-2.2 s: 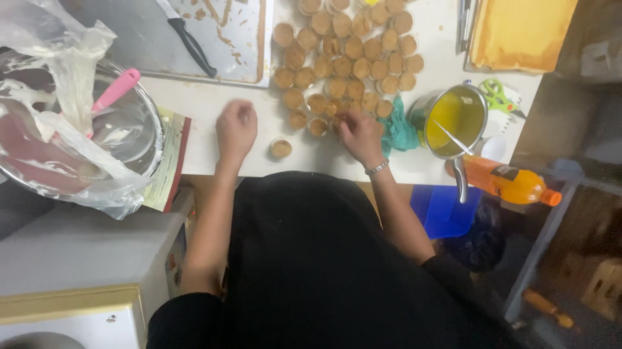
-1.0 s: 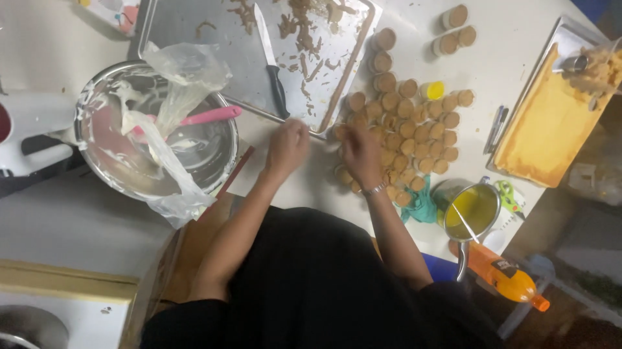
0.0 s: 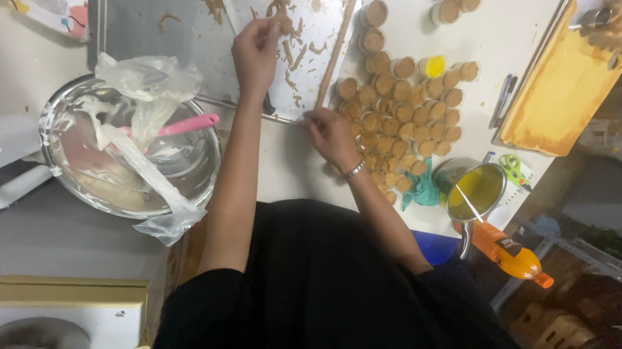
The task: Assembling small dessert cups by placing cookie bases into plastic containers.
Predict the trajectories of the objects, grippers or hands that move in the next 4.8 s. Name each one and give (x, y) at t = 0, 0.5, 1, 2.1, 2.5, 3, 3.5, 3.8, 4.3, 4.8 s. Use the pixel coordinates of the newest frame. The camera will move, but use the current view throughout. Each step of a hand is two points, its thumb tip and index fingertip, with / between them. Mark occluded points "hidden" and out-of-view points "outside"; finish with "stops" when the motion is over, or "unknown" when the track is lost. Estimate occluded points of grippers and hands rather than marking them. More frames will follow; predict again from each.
small brown cookie scrap: (282, 22) (311, 129) (324, 161) (354, 165) (353, 164) (354, 158) (356, 153) (357, 152) (355, 153) (352, 155)
left hand: (273, 28)/(272, 27) (308, 134)/(310, 128) (320, 165)/(320, 158) (305, 177)/(308, 168) (305, 176)/(308, 169) (308, 172)/(311, 165) (310, 164)/(313, 158) stops
right hand: (309, 124)/(306, 118) (317, 135)/(315, 124) (330, 166)/(331, 161) (359, 166)/(356, 170) (356, 166)/(352, 167) (357, 160)/(353, 163) (358, 157)/(356, 162) (361, 156)/(357, 158) (358, 156)/(357, 163) (355, 156)/(352, 160)

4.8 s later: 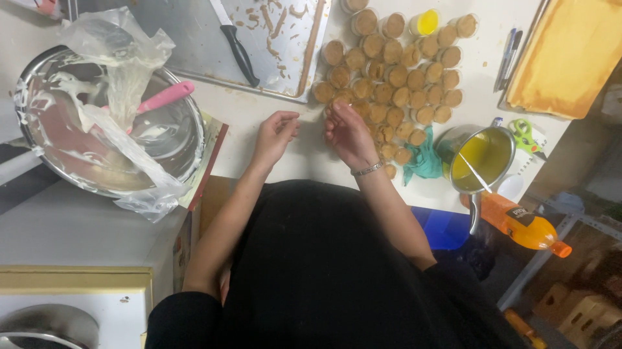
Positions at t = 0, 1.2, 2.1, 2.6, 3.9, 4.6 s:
small brown cookie scrap: (334, 104) (391, 97) (361, 116) (361, 118) (359, 111) hidden
left hand: (295, 121)/(298, 116) (296, 125)/(299, 120) (309, 139)/(311, 133) (308, 138)/(309, 131) (300, 77)/(298, 76) (291, 33)/(288, 29)
right hand: (337, 105)/(336, 110) (393, 100)/(395, 95) (372, 124)/(369, 118) (368, 123)/(365, 118) (364, 117)/(364, 114) (377, 113)/(374, 105)

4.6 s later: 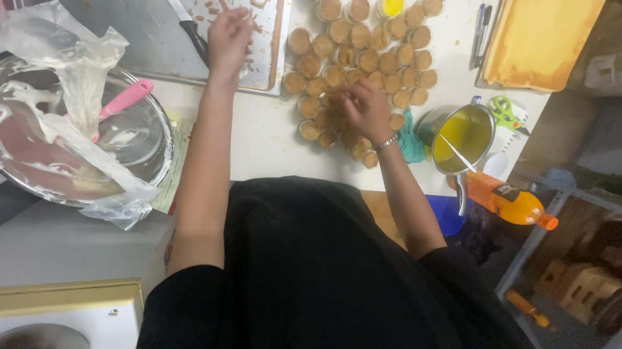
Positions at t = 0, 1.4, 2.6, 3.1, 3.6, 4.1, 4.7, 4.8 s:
small brown cookie scrap: (249, 16) (264, 38) (320, 88) (325, 86) hidden hidden hidden hidden
left hand: (247, 22)/(244, 17) (267, 43)/(264, 36) (310, 96)/(316, 93) (311, 94)/(315, 90) (182, 188)/(147, 157) outside/(110, 336) outside outside
right hand: (344, 98)/(340, 91) (362, 89)/(362, 85) (334, 96)/(329, 90) (334, 98)/(326, 92) (418, 166)/(433, 111) (364, 295)/(338, 276) (313, 317)/(277, 287) (309, 334)/(271, 298)

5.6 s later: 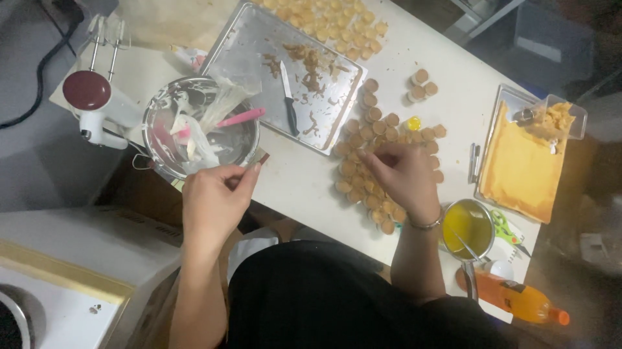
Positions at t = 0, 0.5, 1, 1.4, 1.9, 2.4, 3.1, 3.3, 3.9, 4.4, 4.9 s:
clump of brown cookie trimmings: hidden hidden hidden hidden (316, 75) (316, 75) (316, 75) (319, 79) (331, 103) (325, 106) (319, 110)
left hand: (258, 168)/(250, 172) (292, 152)/(291, 164) (307, 165)/(296, 174) (329, 136)/(325, 138) (359, 113)/(355, 109) (355, 104)/(364, 95) (339, 86)/(342, 75) (313, 83)/(318, 71) (327, 101)/(330, 102) (317, 111)/(324, 111) (316, 113)/(315, 110)
right hand: (362, 155)/(368, 164) (336, 148)/(344, 162) (318, 170)/(332, 174) (370, 147)/(373, 148) (373, 125)/(380, 127) (409, 149)/(412, 153) (415, 162)/(418, 166) (412, 162)/(414, 168) (376, 137)/(378, 137) (333, 111)/(334, 105) (331, 113)/(327, 114)

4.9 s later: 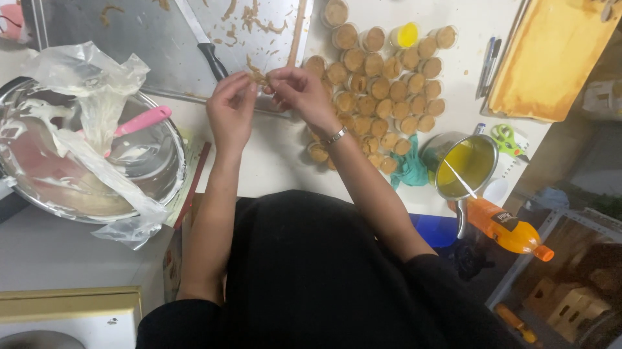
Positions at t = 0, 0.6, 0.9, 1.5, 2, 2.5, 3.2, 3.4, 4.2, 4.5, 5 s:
thin brown cookie strip: hidden hidden hidden outside (235, 66) (228, 86) (250, 89) (277, 75) (278, 55) (279, 57) (332, 54)
tiny brown cookie piece: hidden hidden (271, 81) (269, 89) (269, 86) (273, 94) (356, 74) (345, 45) (344, 27) (340, 32) (346, 28)
left hand: (253, 86)/(251, 78) (261, 82)/(260, 79) (245, 67)/(241, 61) (235, 15)/(231, 10) (232, 71)/(227, 63) (225, 94)/(225, 88) (246, 94)/(244, 87) (270, 83)/(265, 74) (276, 62)/(272, 56) (277, 62)/(274, 55) (328, 56)/(330, 45)
right hand: (276, 81)/(271, 79) (273, 86)/(268, 81) (276, 87)/(272, 81) (274, 96)/(270, 92) (275, 94)/(271, 86) (281, 100)/(275, 95) (357, 79)/(357, 71) (349, 49)/(348, 42) (356, 44)/(347, 24) (354, 48)/(344, 29) (367, 40)/(357, 25)

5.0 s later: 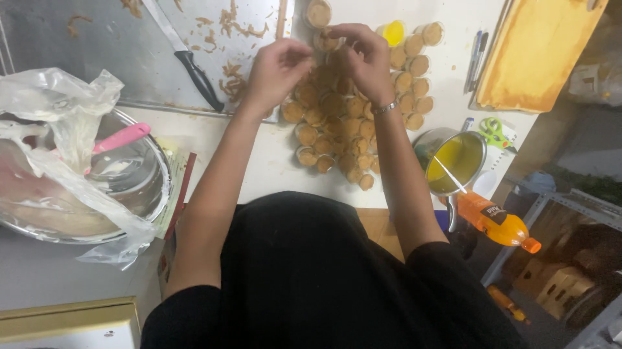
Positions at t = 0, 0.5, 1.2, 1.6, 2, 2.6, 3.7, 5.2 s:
thin brown cookie strip: (313, 60) (294, 38) (283, 44) (298, 48) (322, 45) (318, 42) (296, 69) (299, 74)
left hand: (309, 63)/(310, 51) (291, 36)/(293, 25) (274, 35)/(276, 26) (292, 42)/(296, 29) (319, 43)/(322, 31) (311, 42)/(315, 33) (293, 76)/(292, 70) (289, 72)/(284, 69)
right hand: (347, 45)/(336, 31) (321, 43)/(324, 41) (324, 53)/(320, 51) (333, 50)/(327, 48) (326, 53)/(323, 43) (323, 46)/(323, 39) (302, 72)/(305, 65) (313, 77)/(318, 79)

